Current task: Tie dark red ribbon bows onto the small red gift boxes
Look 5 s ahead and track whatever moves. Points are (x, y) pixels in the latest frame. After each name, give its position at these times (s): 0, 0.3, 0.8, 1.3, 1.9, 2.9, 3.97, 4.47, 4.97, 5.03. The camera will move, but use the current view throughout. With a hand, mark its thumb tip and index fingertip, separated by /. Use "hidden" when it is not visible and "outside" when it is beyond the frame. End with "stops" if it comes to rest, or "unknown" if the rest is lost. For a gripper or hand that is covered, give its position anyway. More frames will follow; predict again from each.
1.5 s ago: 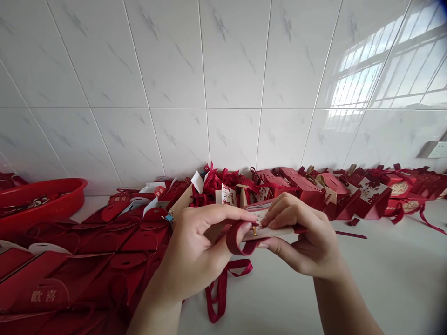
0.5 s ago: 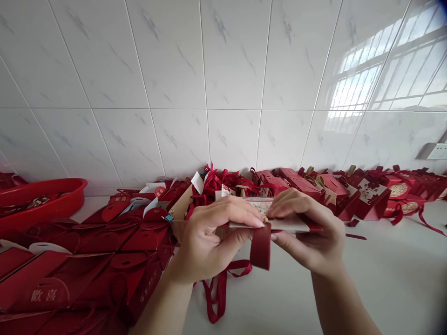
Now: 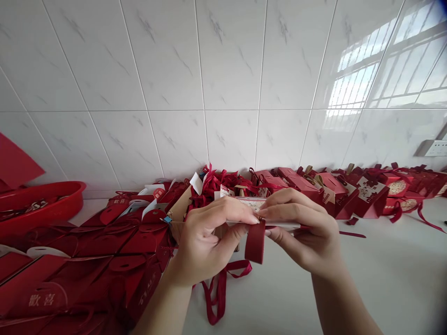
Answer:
red gift box with wedding card and strap: (260, 214) (255, 214) (255, 217) (253, 221) (261, 242) (267, 234) (274, 218) (270, 224) stops
plain red gift box: (15, 163) (15, 163) (15, 163) (15, 163) (15, 163) (15, 163) (15, 163) (133, 219) (99, 195) hidden
left hand: (250, 229)/(260, 228) (252, 233)/(259, 231) (252, 237)/(260, 227) (249, 240)/(254, 226) (249, 227)/(243, 198) (240, 203)/(237, 191) (140, 184)/(104, 174) (141, 194)/(125, 192) (132, 191)/(60, 159) (155, 192)/(94, 160)
right hand: (264, 230)/(261, 220) (267, 229)/(263, 228) (266, 230)/(263, 230) (265, 233)/(262, 236) (256, 221)/(266, 215) (265, 207)/(273, 202) (275, 202)/(278, 194) (295, 180)/(303, 169) (295, 181)/(298, 169) (287, 183)/(290, 171)

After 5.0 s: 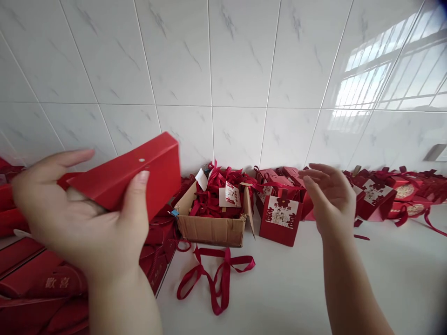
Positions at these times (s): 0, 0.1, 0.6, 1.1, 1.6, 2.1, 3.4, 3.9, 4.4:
plain red gift box: (136, 179) (159, 183) (250, 206) (250, 211) (306, 185) (304, 189) (269, 217) (275, 221) (252, 207)
white wedding couple card: (231, 195) (231, 195) (231, 195) (231, 195) (231, 195) (236, 191) (264, 200) (279, 204) (257, 193)
left hand: (147, 181)/(83, 147) (170, 183)/(116, 149) (246, 191)/(228, 166) (244, 188)/(241, 191) (226, 198)/(227, 196) (229, 203)/(229, 194) (248, 194)/(246, 177) (264, 201)/(255, 194) (247, 191)/(240, 187)
right hand: (305, 179)/(309, 167) (298, 181)/(301, 168) (267, 194)/(286, 167) (266, 190)/(264, 190) (347, 167)/(341, 178) (343, 168)/(337, 178) (279, 192)/(280, 195) (306, 197)/(293, 196) (273, 188)/(269, 176)

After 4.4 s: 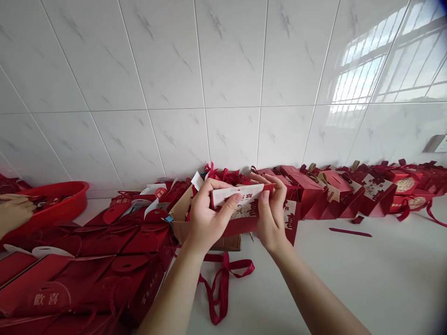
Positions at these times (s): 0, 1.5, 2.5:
right hand: (265, 190)/(262, 178) (252, 192)/(257, 190) (253, 192)/(257, 188)

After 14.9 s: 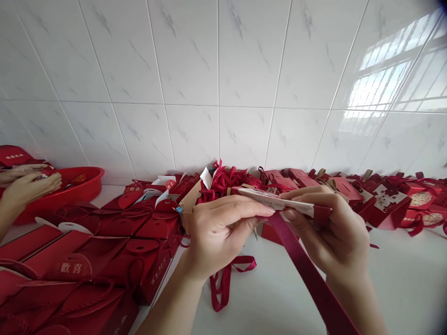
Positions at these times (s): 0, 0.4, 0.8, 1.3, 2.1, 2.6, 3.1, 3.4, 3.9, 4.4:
plain red gift box: (286, 206) (287, 207) (289, 207) (285, 208) (268, 244) (270, 230) (268, 233) (270, 234) (272, 236) (275, 238)
white wedding couple card: (276, 202) (276, 203) (279, 204) (274, 203) (275, 233) (275, 228) (274, 232) (274, 233) (275, 235) (278, 238)
dark red ribbon strap: (307, 270) (305, 271) (302, 271) (300, 274) (289, 195) (307, 224) (301, 222) (301, 223) (304, 225) (307, 226)
left hand: (256, 216)/(279, 212) (259, 214)/(272, 211) (258, 213)/(270, 213) (263, 211)/(252, 204) (266, 215)/(269, 218) (264, 222)/(280, 228) (262, 220)/(276, 228) (261, 219)/(276, 228) (261, 221)/(275, 228) (264, 221)/(278, 229)
right hand: (288, 213)/(293, 211) (287, 215)/(294, 214) (289, 214)/(295, 214) (288, 218)/(292, 217) (304, 202)/(298, 178) (302, 221)/(293, 207) (296, 222)/(284, 208) (296, 222)/(282, 210) (299, 226)/(285, 218) (299, 224)/(287, 220)

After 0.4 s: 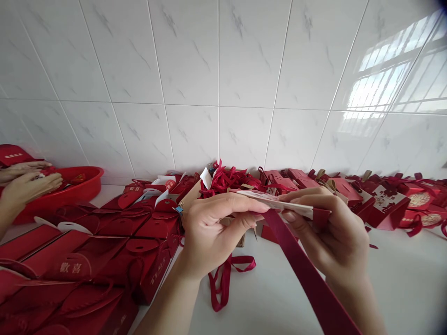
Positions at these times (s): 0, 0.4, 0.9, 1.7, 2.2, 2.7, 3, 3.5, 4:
plain red gift box: (286, 207) (289, 207) (285, 208) (267, 243) (269, 229) (268, 232) (269, 234) (272, 236) (274, 238)
white wedding couple card: (276, 203) (278, 204) (274, 203) (274, 233) (275, 228) (274, 232) (273, 233) (274, 235) (278, 237)
dark red ribbon strap: (304, 270) (301, 270) (300, 273) (289, 195) (306, 224) (301, 222) (301, 223) (303, 224) (307, 226)
left hand: (258, 214)/(272, 211) (258, 213)/(270, 213) (262, 211)/(252, 204) (266, 215)/(269, 218) (264, 222)/(279, 228) (262, 219)/(276, 227) (260, 219)/(275, 227) (261, 221)/(275, 228) (264, 221)/(277, 228)
right hand: (287, 215)/(294, 214) (289, 214)/(294, 214) (287, 218)/(292, 217) (304, 202)/(298, 178) (301, 221)/(292, 206) (295, 222)/(284, 208) (296, 222)/(282, 210) (298, 226)/(284, 218) (298, 224)/(286, 219)

